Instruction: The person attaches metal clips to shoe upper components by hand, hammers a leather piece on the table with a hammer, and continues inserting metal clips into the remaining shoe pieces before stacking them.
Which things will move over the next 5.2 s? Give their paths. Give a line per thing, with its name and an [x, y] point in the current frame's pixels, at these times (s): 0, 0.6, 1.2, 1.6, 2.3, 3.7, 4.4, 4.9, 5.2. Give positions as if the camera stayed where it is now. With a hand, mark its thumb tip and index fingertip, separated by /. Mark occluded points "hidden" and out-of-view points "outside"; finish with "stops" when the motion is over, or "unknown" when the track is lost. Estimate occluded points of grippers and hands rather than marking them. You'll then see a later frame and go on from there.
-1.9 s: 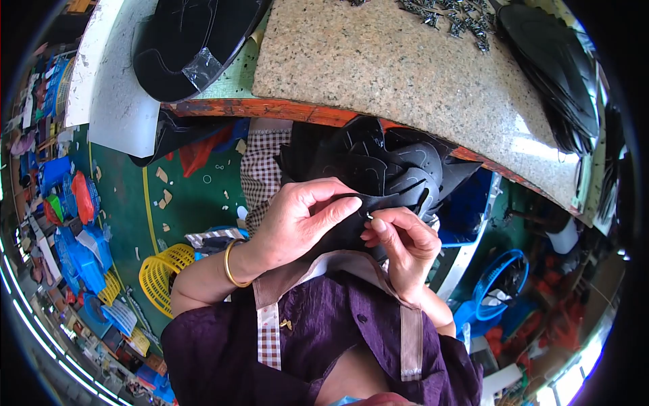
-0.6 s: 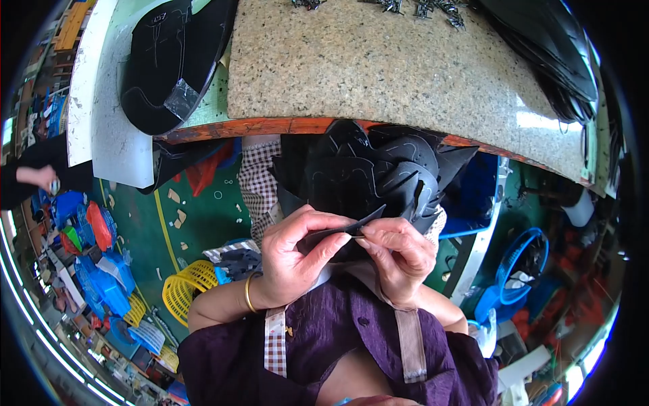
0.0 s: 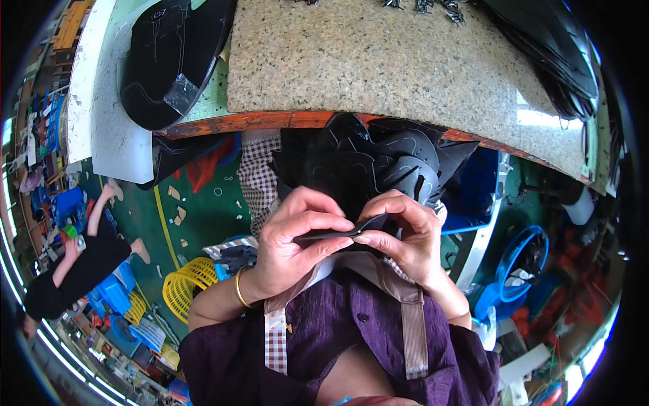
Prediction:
black leather shoe upper: [343, 235] [348, 234] [342, 235] [347, 244] [349, 239] [347, 154] [225, 89] [149, 59] [149, 59]
small metal clip: [356, 234] [353, 227] [353, 231] [366, 232] [369, 233] [360, 86] [239, 34] [147, 10] [147, 10]
left hand: [347, 241]/[346, 222] [346, 230]/[344, 218] [347, 239]/[345, 221] [351, 246]/[352, 230] [357, 242]/[353, 225] [353, 87]/[346, 40] [189, 48]/[193, 9] [207, 76]/[206, 64] [363, 46]/[361, 29]
right hand: [357, 242]/[366, 219] [359, 234]/[364, 223] [357, 240]/[369, 228] [374, 241]/[378, 235] [377, 240]/[382, 240] [377, 90]/[396, 80] [339, 7]/[350, 10] outside [409, 2]/outside

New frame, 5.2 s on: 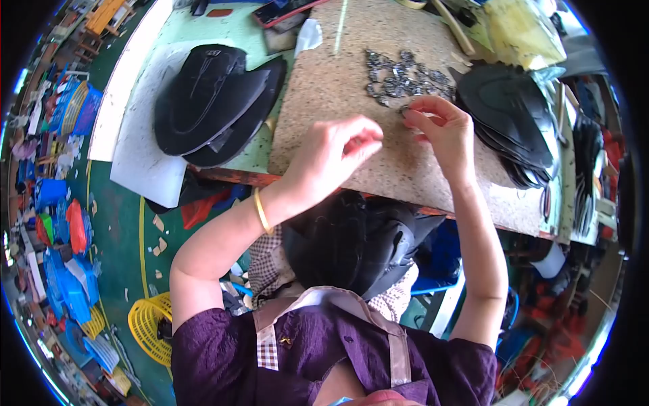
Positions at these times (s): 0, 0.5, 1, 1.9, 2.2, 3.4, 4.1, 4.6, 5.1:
black leather shoe upper: [335, 242] [335, 242] [335, 242] [335, 242] [335, 242] [335, 242] [349, 274] [355, 277] [357, 278]
small metal clip: [405, 110] [418, 121] [426, 151] [357, 281] [369, 281] [345, 264] [360, 262] [367, 267] [369, 267]
left hand: [375, 148]/[376, 135] [407, 119]/[405, 105] [424, 162]/[419, 156] [353, 285]/[350, 278] [365, 291]/[360, 280] [323, 259]/[311, 221] [350, 260]/[353, 258] [356, 264]/[361, 258] [358, 259]/[355, 264]
right hand: [410, 113]/[409, 105] [427, 123]/[423, 117] [437, 158]/[432, 153] [363, 284]/[352, 280] [371, 291]/[371, 285] [347, 269]/[348, 264] [367, 269]/[364, 267] [374, 274]/[373, 269] [375, 275]/[373, 271]

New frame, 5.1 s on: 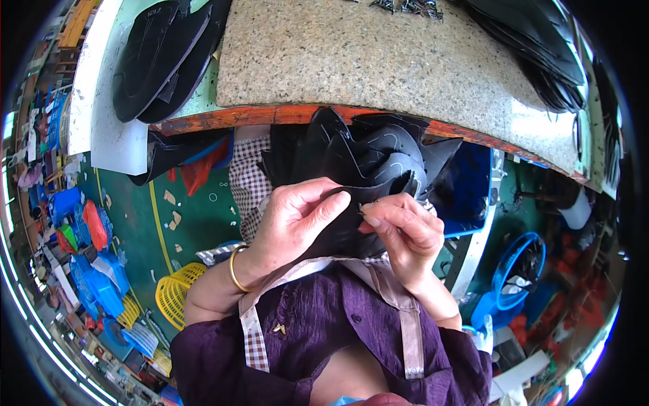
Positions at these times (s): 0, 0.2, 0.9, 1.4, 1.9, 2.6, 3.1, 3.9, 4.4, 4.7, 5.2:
black leather shoe upper: [347, 223] [345, 226] [345, 227] [346, 225] [345, 228] [340, 240] [349, 238] [353, 242] [354, 246] [362, 253] [355, 243]
small metal clip: [361, 208] [363, 209] [353, 225] [345, 213] [345, 215] [350, 230] [357, 230] hidden hidden hidden [371, 237]
left hand: [345, 198]/[343, 204] [348, 200]/[344, 210] [351, 224]/[345, 207] [334, 210]/[336, 197] [334, 210]/[337, 197] [340, 234]/[335, 216] [347, 233]/[344, 209] [356, 250]/[355, 222] [358, 265]/[367, 231] [357, 265]/[365, 241] [361, 258]/[362, 229]
right hand: [371, 218]/[367, 214] [372, 219]/[368, 214] [359, 229]/[359, 213] [369, 210]/[374, 187] [362, 211]/[359, 197] [355, 234]/[360, 218] [363, 234]/[377, 223] [375, 242]/[377, 238] [368, 251]/[375, 244] [374, 257]/[374, 246] [372, 249]/[377, 241]

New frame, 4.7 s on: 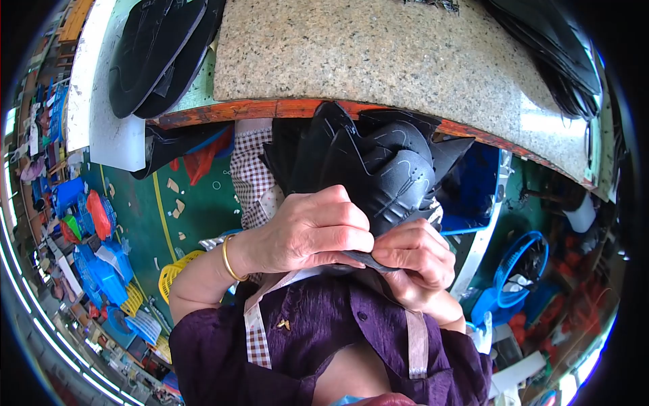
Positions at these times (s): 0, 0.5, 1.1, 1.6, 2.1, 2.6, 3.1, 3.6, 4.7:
black leather shoe upper: [365, 260] [358, 248] [358, 247] [362, 252] [360, 253] [354, 237] [322, 135] [310, 128] [332, 200]
small metal clip: hidden [375, 242] [373, 243] hidden hidden hidden [328, 74] hidden [341, 194]
left hand: [359, 271]/[368, 247] [364, 264]/[366, 234] [365, 269]/[374, 240] [363, 263]/[372, 236] [361, 263]/[365, 237] [354, 238]/[363, 211] [308, 69]/[306, 28] [313, 59]/[325, 25] [302, 205]/[291, 222]
right hand: [377, 262]/[377, 253] [376, 254]/[381, 249] [375, 255]/[380, 248] [375, 255]/[379, 247] [378, 253]/[379, 246] [363, 230]/[376, 223] [342, 71]/[373, 80] [336, 70]/[376, 84] [373, 210]/[371, 177]

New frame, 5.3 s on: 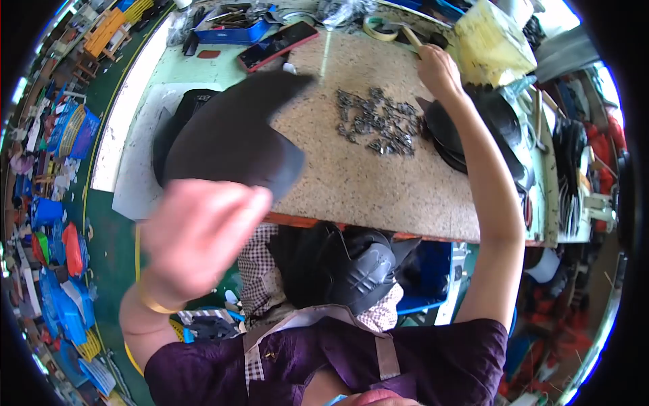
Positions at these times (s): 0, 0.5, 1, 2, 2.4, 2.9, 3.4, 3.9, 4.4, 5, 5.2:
black leather shoe upper: [233, 140] [268, 166] [271, 167] [277, 169] [277, 169] [273, 164] [271, 158] [227, 144] [199, 136] stops
small metal clip: hidden hidden hidden hidden hidden hidden hidden [234, 111] [211, 101] [191, 92] [191, 92]
wooden-handled hammer: [416, 43] [436, 8] [361, 216] [356, 224] [330, 211] [351, 195] [450, 214] [455, 208] [441, 162] [405, 65] [405, 65]
left hand: [250, 217]/[257, 199] [280, 224]/[285, 208] [276, 225]/[281, 208] [277, 224]/[281, 207] [275, 223]/[279, 206] [272, 224]/[271, 215] [274, 218]/[283, 202] [190, 122]/[198, 121] [173, 82]/[170, 72] [282, 213]/[289, 203] [330, 249]/[343, 237]
right hand: [422, 60]/[422, 54] [434, 30]/[436, 30] [343, 231]/[339, 211] [354, 222]/[347, 206] [339, 191]/[331, 179] [334, 213]/[339, 201] [455, 218]/[461, 211] [459, 222]/[467, 202] [450, 184]/[460, 166] [379, 101]/[382, 97] [379, 152]/[383, 145]

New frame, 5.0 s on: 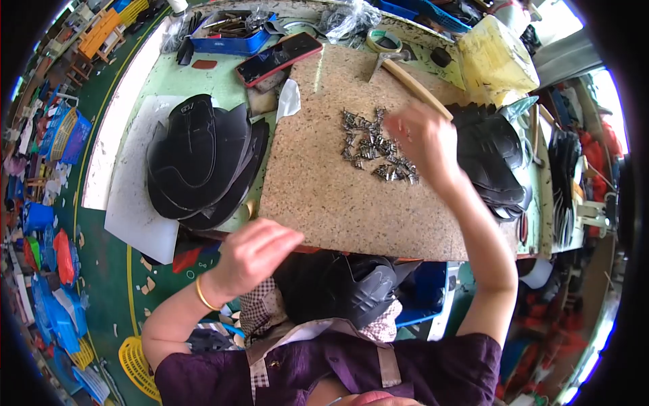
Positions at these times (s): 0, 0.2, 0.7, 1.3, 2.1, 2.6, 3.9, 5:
black leather shoe upper: hidden hidden hidden [308, 266] [308, 266] [308, 266] [308, 266] [335, 312]
small metal clip: hidden hidden [415, 154] [396, 230] [350, 315] [345, 310] [343, 323] [359, 306]
left hand: [289, 245]/[297, 236] [338, 280]/[351, 270] [375, 224]/[383, 216] [390, 237]/[388, 230] [343, 316]/[342, 314] [337, 318]/[335, 313] [365, 294]/[370, 272] [349, 304]/[350, 302]
right hand: [388, 127]/[390, 122] [385, 178]/[389, 172] [421, 151]/[419, 143] [398, 234]/[393, 221] [354, 318]/[348, 316] [341, 320]/[344, 312] [350, 326]/[348, 323] [358, 311]/[361, 305]

